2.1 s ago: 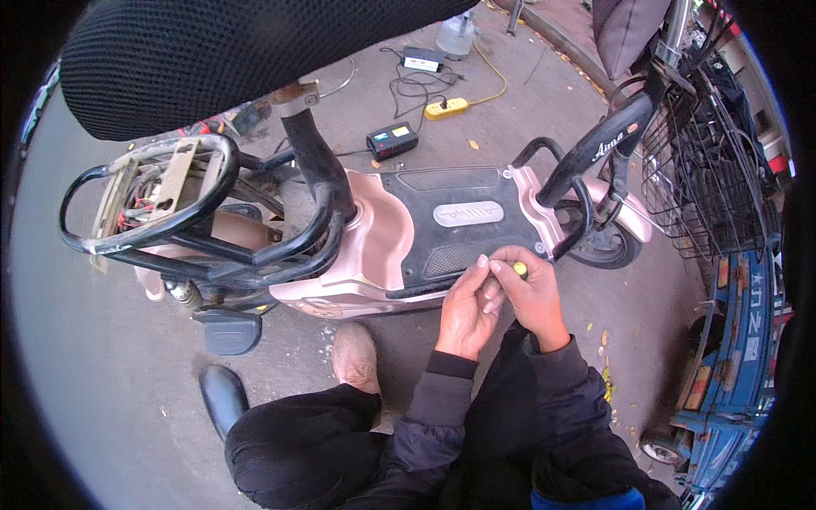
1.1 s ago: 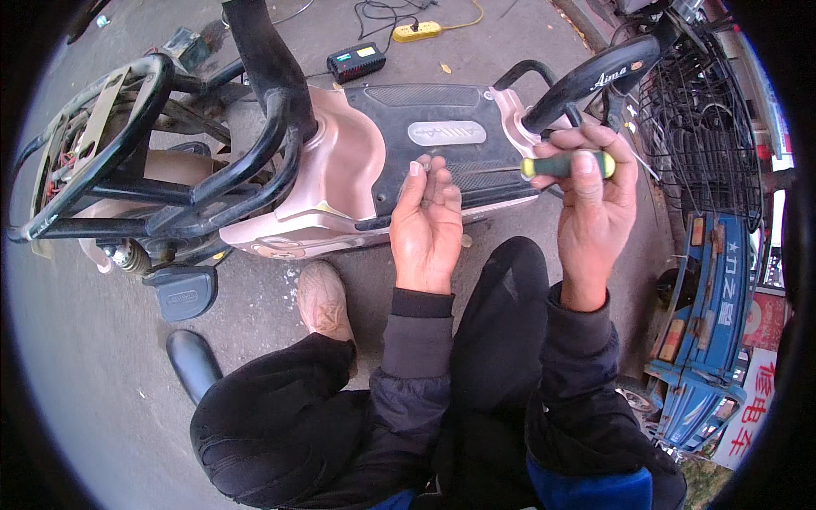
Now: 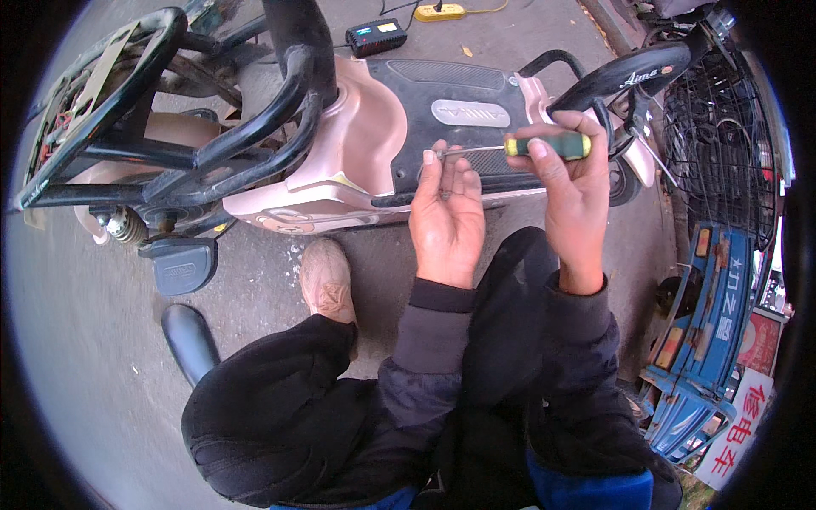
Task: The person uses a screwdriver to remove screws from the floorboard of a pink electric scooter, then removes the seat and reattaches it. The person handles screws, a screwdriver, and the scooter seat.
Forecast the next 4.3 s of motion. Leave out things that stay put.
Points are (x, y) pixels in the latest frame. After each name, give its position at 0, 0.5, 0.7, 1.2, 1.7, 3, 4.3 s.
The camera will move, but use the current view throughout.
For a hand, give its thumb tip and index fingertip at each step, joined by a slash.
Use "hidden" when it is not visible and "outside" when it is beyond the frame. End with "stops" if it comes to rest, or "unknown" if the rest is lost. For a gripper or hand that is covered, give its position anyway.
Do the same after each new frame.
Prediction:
green and yellow screwdriver: (523, 147) (466, 129) (455, 127) (435, 129) (426, 123) (430, 137) (432, 140)
small silver screw: (439, 154) (406, 170) (405, 170) (399, 173) stops
left hand: (424, 157)/(438, 148) (409, 170)/(421, 156) (413, 170)/(422, 156) (439, 168)/(458, 155) (502, 201)/(509, 180) (496, 175)/(507, 169) (486, 171)/(500, 173)
right hand: (537, 140)/(555, 113) (472, 122)/(481, 86) (459, 120)/(464, 84) (426, 133)/(438, 100) (419, 126)/(429, 93) (430, 125)/(416, 87) (431, 124)/(414, 82)

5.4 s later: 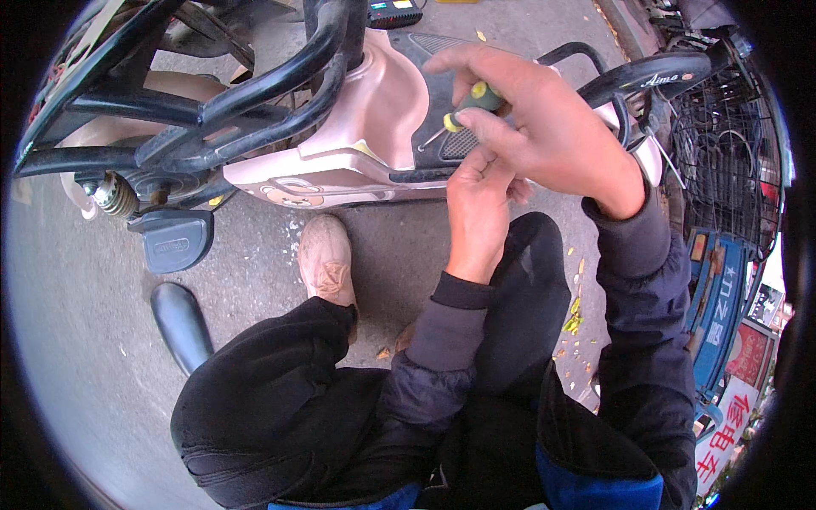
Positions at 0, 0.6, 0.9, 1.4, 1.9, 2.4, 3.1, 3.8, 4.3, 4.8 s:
green and yellow screwdriver: (462, 115) (470, 110) (459, 116) (457, 121) (461, 110) (459, 128) (456, 119) (457, 113) (536, 69) (565, 122)
left hand: (509, 150)/(520, 153) (507, 155)/(515, 155) (502, 153)/(510, 146) (499, 157)/(506, 149) (503, 151)/(510, 146) (501, 152)/(508, 144) (497, 154)/(504, 145) (498, 156)/(496, 140) (468, 139)/(485, 135) (444, 134)/(464, 121)
right hand: (455, 108)/(439, 57) (475, 114)/(460, 77) (464, 120)/(457, 77) (453, 125)/(445, 79) (465, 122)/(475, 91) (456, 110)/(446, 70) (459, 133)/(470, 107) (450, 124)/(468, 101) (561, 71)/(554, 62) (608, 115)/(590, 103)

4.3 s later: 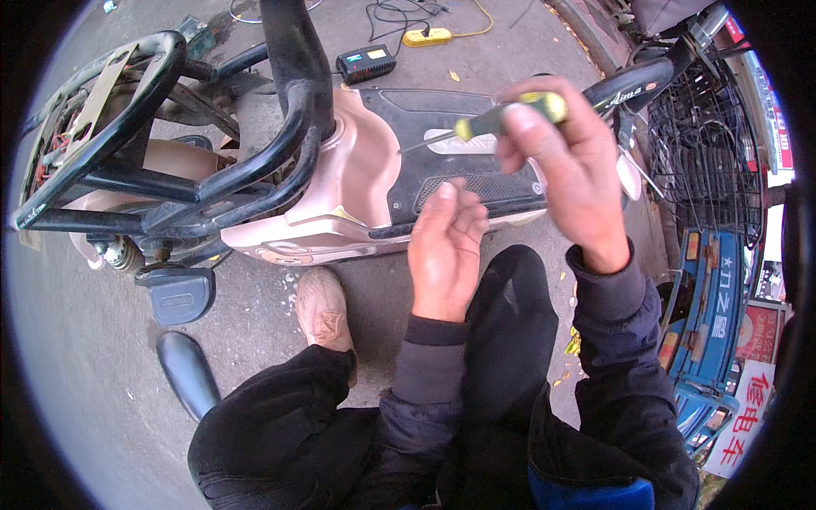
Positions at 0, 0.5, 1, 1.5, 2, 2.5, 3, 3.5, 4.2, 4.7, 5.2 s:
green and yellow screwdriver: (487, 124) (521, 168) (519, 169) (486, 92) (412, 59) (402, 57) (388, 56) (386, 59) (388, 65) (390, 64) (391, 59)
small silver screw: hidden (432, 183) (431, 185) (414, 93) (380, 93) (379, 95) (370, 99) stops
left hand: (440, 190)/(456, 184) (416, 190)/(434, 174) (417, 189)/(433, 175) (399, 93)/(410, 83) (374, 91)/(387, 77) (377, 93)/(388, 82) (419, 134)/(420, 124) stops
right hand: (509, 123)/(505, 113) (561, 154)/(545, 144) (552, 153)/(545, 152) (499, 87)/(503, 87) (411, 53)/(425, 47) (393, 44)/(409, 46) (378, 46)/(391, 33) (371, 48)/(380, 28) (380, 53)/(381, 30) (385, 53)/(384, 26) (377, 52)/(382, 22)

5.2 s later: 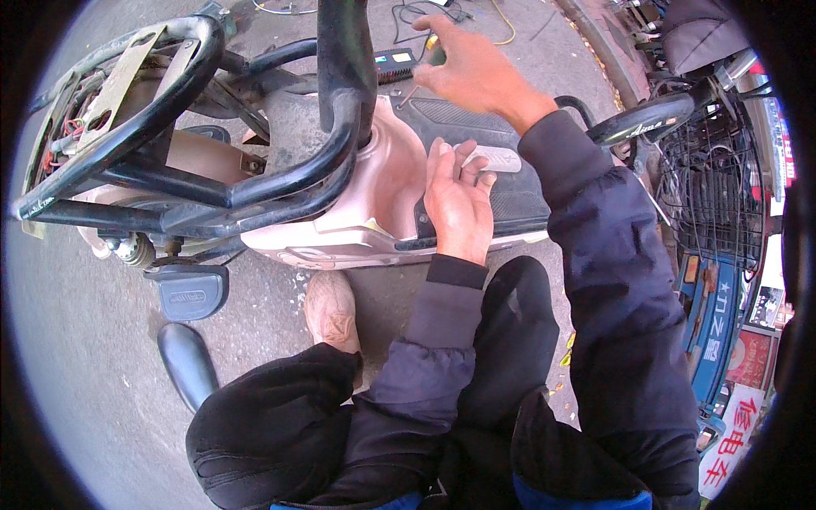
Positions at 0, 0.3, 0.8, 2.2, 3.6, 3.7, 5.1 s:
green and yellow screwdriver: (426, 69) (423, 74) (425, 74) (411, 83) (410, 71) (408, 73) (402, 71)
left hand: (443, 149)/(442, 139) (442, 149)/(441, 138) (441, 148)/(442, 139) (418, 109)/(418, 93) (454, 255)/(444, 214) stops
right hand: (414, 61)/(420, 30) (418, 61)/(420, 35) (421, 65)/(421, 34) (424, 84)/(421, 60) (406, 71)/(418, 60) (404, 74)/(415, 60) (403, 86)/(413, 66)

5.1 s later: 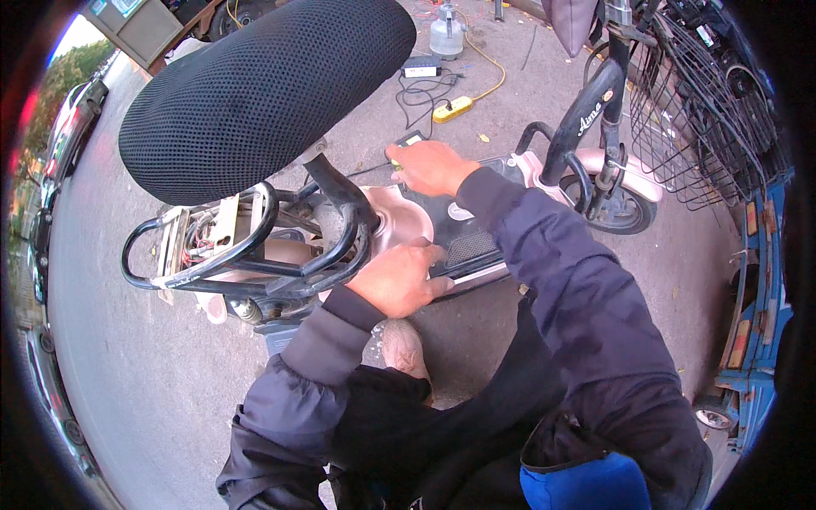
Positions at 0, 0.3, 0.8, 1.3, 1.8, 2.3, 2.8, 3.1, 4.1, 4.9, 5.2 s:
green and yellow screwdriver: (395, 166) (394, 164) (467, 149) (475, 244) (484, 253) (465, 338) (466, 429) (448, 394) (201, 230) (168, 306) (184, 287)
left hand: (445, 285)/(440, 258) (446, 287)/(441, 260) (449, 294)/(444, 265) (462, 300)/(459, 275) (487, 316)/(490, 293) (456, 406)/(441, 384) outside outside (31, 305)/(36, 297) (74, 98)/(85, 89) (90, 73)/(103, 64)
right hand: (399, 176)/(402, 159) (391, 173)/(398, 154) (473, 160)/(478, 142) (480, 258)/(486, 233) (494, 270)/(492, 241) (462, 359)/(475, 340) (460, 457)/(480, 429) (465, 431)/(476, 401) (182, 247)/(210, 244) (163, 291)/(164, 311) (174, 272)/(178, 291)

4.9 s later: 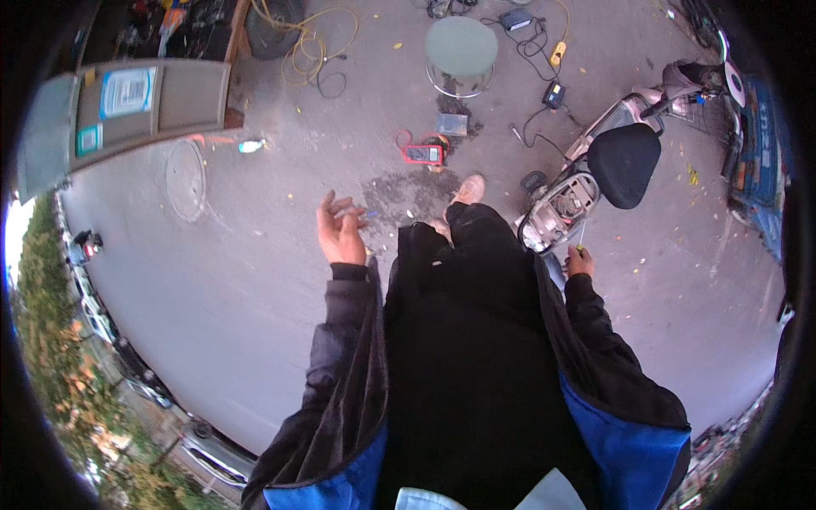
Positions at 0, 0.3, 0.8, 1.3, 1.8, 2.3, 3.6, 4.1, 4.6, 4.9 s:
green and yellow screwdriver: (580, 245) (573, 234) (569, 232) (498, 146) (463, 87) (463, 92) (446, 322) (464, 312) (552, 288) (552, 314)
round green stool with metal legs: (460, 48) (460, 48) (460, 48) (460, 48) (462, 42) (443, 51) (448, 287) (474, 271) hidden hidden
left hand: (351, 212)/(332, 194) (369, 175)/(353, 154) (364, 134)/(353, 116) (365, 113)/(362, 107) (347, 117)/(346, 119) (356, 90)/(356, 90) (460, 247)/(453, 244) (504, 300)/(501, 301) (511, 297)/(513, 293) (507, 285)/(513, 282)
right hand: (570, 243)/(569, 251) (564, 232)/(561, 239) (559, 228)/(556, 234) (484, 149)/(484, 150) (471, 70)/(471, 73) (442, 81)/(447, 92) (444, 317)/(444, 320) (462, 308)/(461, 311) (547, 285)/(544, 285) (548, 319)/(553, 315)

